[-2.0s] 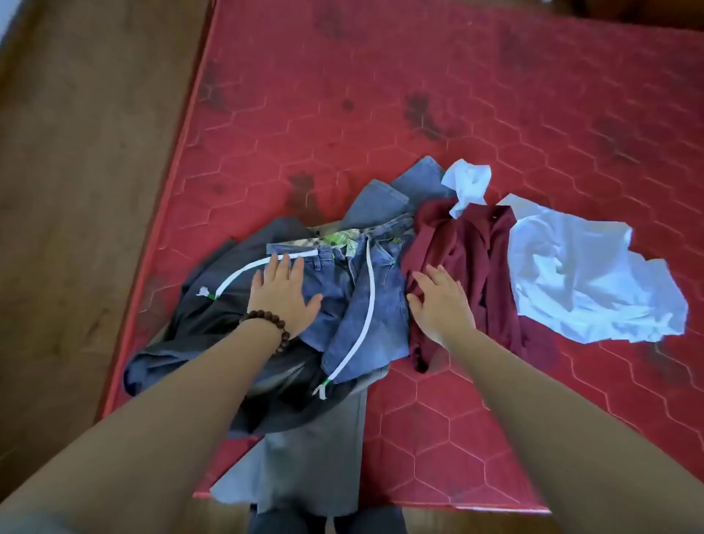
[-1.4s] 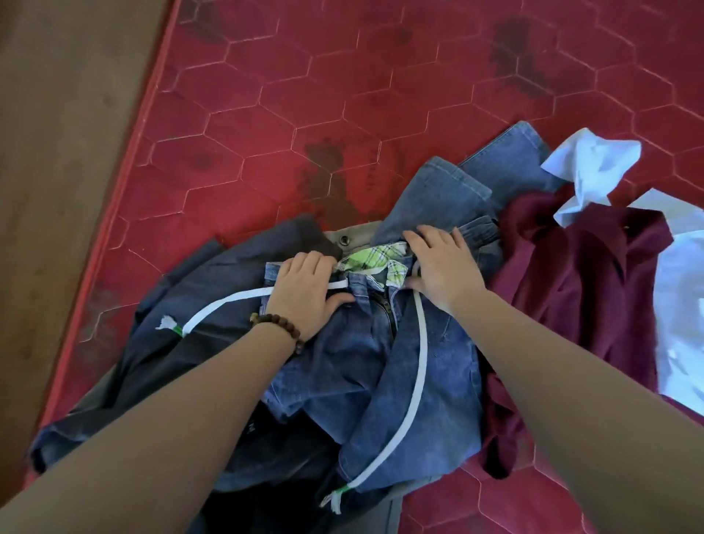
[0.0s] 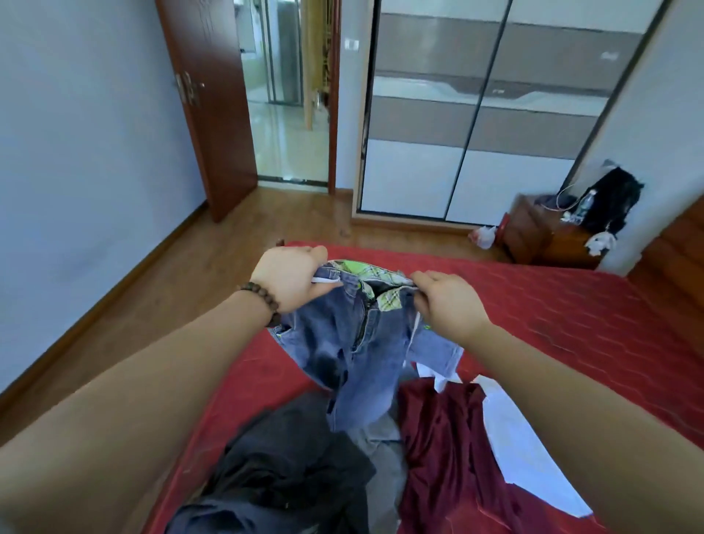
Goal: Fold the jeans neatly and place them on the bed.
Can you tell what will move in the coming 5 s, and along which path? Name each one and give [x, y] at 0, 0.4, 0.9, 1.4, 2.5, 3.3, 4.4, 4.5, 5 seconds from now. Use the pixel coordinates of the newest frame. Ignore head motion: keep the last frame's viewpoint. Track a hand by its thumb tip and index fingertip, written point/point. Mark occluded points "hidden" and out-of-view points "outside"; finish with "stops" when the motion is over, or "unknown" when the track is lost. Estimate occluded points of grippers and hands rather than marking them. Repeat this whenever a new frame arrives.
blue jeans with white drawstring: [357, 336] [411, 293] [484, 277] [640, 322] outside outside outside outside outside
left hand: [342, 279]/[313, 267] [360, 204]/[343, 173] [466, 143]/[399, 148] [627, 110]/[681, 23] outside outside outside outside outside
right hand: [420, 292]/[421, 289] [487, 195]/[495, 184] [609, 148]/[639, 137] outside unknown

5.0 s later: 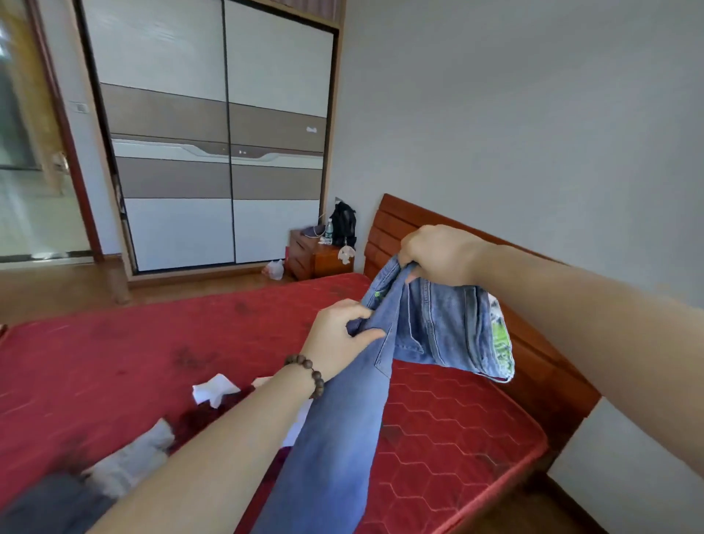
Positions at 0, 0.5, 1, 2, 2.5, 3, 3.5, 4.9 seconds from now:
blue jeans with white drawstring: [363, 385] [423, 328] [429, 267] [353, 323] [359, 445] [393, 504] [386, 490] [376, 479]
left hand: [380, 331]/[374, 322] [449, 394]/[427, 399] [406, 324]/[402, 332] [286, 338]/[294, 329] [331, 474]/[342, 461] outside [419, 498]/[407, 480] [310, 518]/[289, 505]
right hand: [400, 273]/[412, 270] [447, 246]/[441, 249] [470, 200]/[463, 200] [424, 319]/[419, 311] [437, 423]/[410, 418] [485, 497]/[460, 476] [424, 495]/[416, 479] [300, 493]/[291, 499]

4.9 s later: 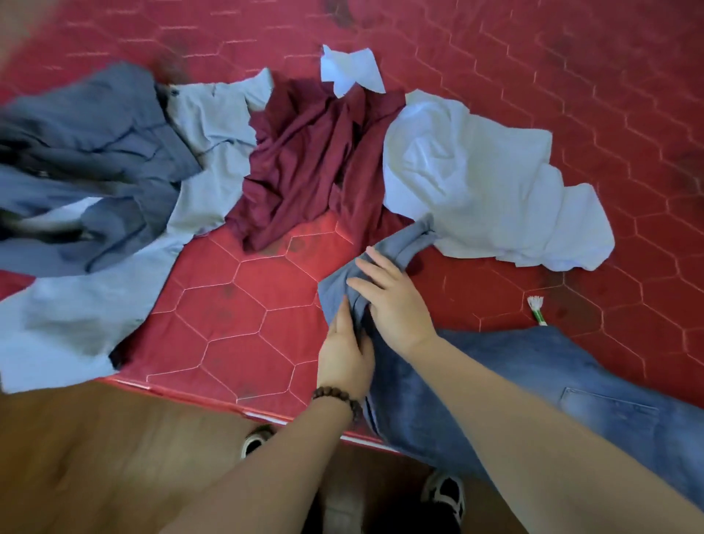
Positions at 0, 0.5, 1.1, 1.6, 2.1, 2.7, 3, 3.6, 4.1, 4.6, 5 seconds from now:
blue jeans with white drawstring: [506, 374] [422, 370] [394, 360] [332, 373] [321, 368] [387, 352] [422, 364] [410, 373] [463, 374] [507, 415] [511, 394]
left hand: [362, 329]/[345, 290] [233, 358]/[235, 362] [193, 315]/[184, 329] [185, 303]/[177, 307] [180, 310]/[160, 316] [220, 311]/[215, 273] [317, 328]/[308, 299] [483, 386]/[476, 346] [544, 399]/[541, 365] [555, 343]/[561, 320] [572, 339]/[547, 322]
right hand: [367, 289]/[354, 283] [298, 344]/[251, 305] [249, 320]/[237, 290] [274, 278]/[283, 279] [270, 292]/[300, 283] [267, 302]/[281, 273] [325, 342]/[340, 308] [516, 400]/[532, 370] [635, 442]/[659, 423] [634, 408]/[635, 380] [654, 392]/[671, 388]

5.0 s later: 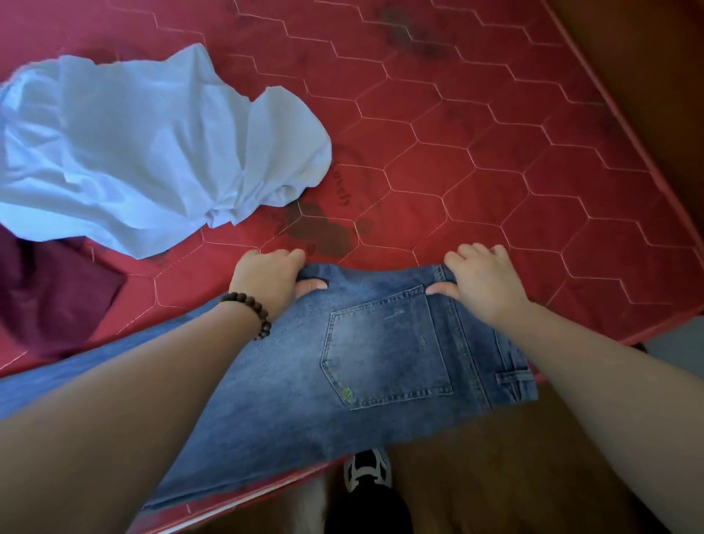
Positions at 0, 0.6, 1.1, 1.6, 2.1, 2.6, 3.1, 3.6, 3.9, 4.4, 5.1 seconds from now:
blue jeans with white drawstring: [280, 380] [236, 352] [233, 372] [203, 382] [108, 425] [2, 463] outside [17, 462] [235, 396] [348, 337] [335, 346]
left hand: [324, 277]/[292, 273] [364, 292]/[339, 246] [388, 383]/[375, 334] [202, 413]/[188, 366] outside outside outside outside [189, 469]/[159, 380] [348, 409]/[354, 339] [382, 420]/[393, 366]
right hand: [426, 286]/[453, 267] [423, 289]/[428, 253] [424, 355]/[443, 319] [218, 402]/[231, 351] outside outside outside outside [259, 358]/[233, 312] [455, 328]/[487, 294] [506, 329]/[518, 332]

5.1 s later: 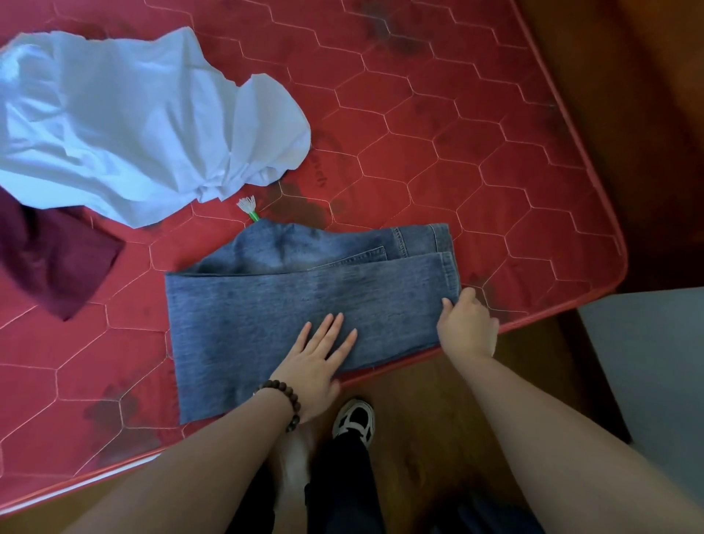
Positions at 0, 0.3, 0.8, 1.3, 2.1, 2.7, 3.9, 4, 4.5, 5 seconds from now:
blue jeans with white drawstring: [308, 308] [319, 304] [333, 309] [329, 308] [348, 294] [397, 287] [395, 283] [395, 288] [380, 243] [383, 240]
left hand: [344, 367]/[355, 324] [314, 344]/[308, 312] [239, 323]/[219, 287] [230, 354]/[207, 315] [296, 332]/[262, 261] [390, 303]/[374, 266] [392, 300]/[380, 266] [377, 289]/[355, 258] [354, 245]/[330, 214] [387, 272]/[364, 236]
right hand: [449, 297]/[460, 300] [373, 305]/[382, 270] [248, 322]/[250, 288] [249, 346]/[257, 308] [289, 282]/[286, 291] [452, 252]/[449, 261] [422, 257]/[435, 223] [433, 261]/[454, 225] [424, 218]/[445, 179] [389, 258]/[398, 224]

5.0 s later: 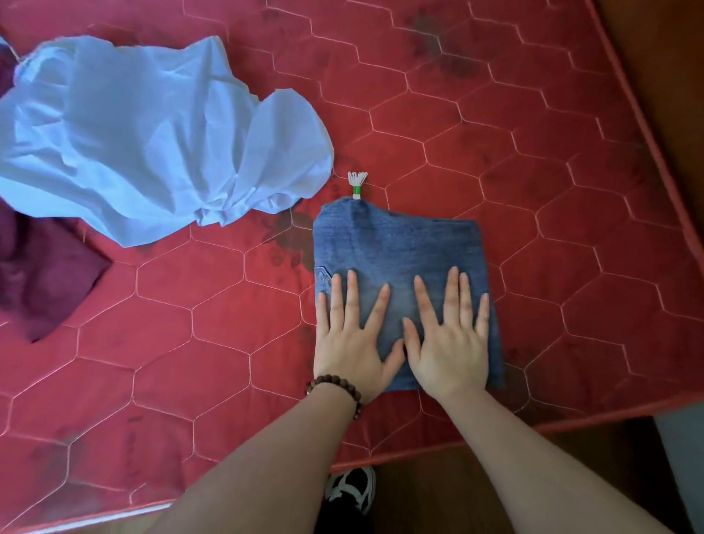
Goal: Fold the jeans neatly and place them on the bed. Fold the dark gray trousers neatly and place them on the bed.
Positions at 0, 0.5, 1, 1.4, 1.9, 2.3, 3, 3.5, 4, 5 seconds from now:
left hand: [402, 337]/[380, 286] [281, 364]/[262, 306] outside outside outside outside unknown
right hand: [408, 319]/[423, 278] [351, 336]/[364, 298] outside outside outside outside outside unknown

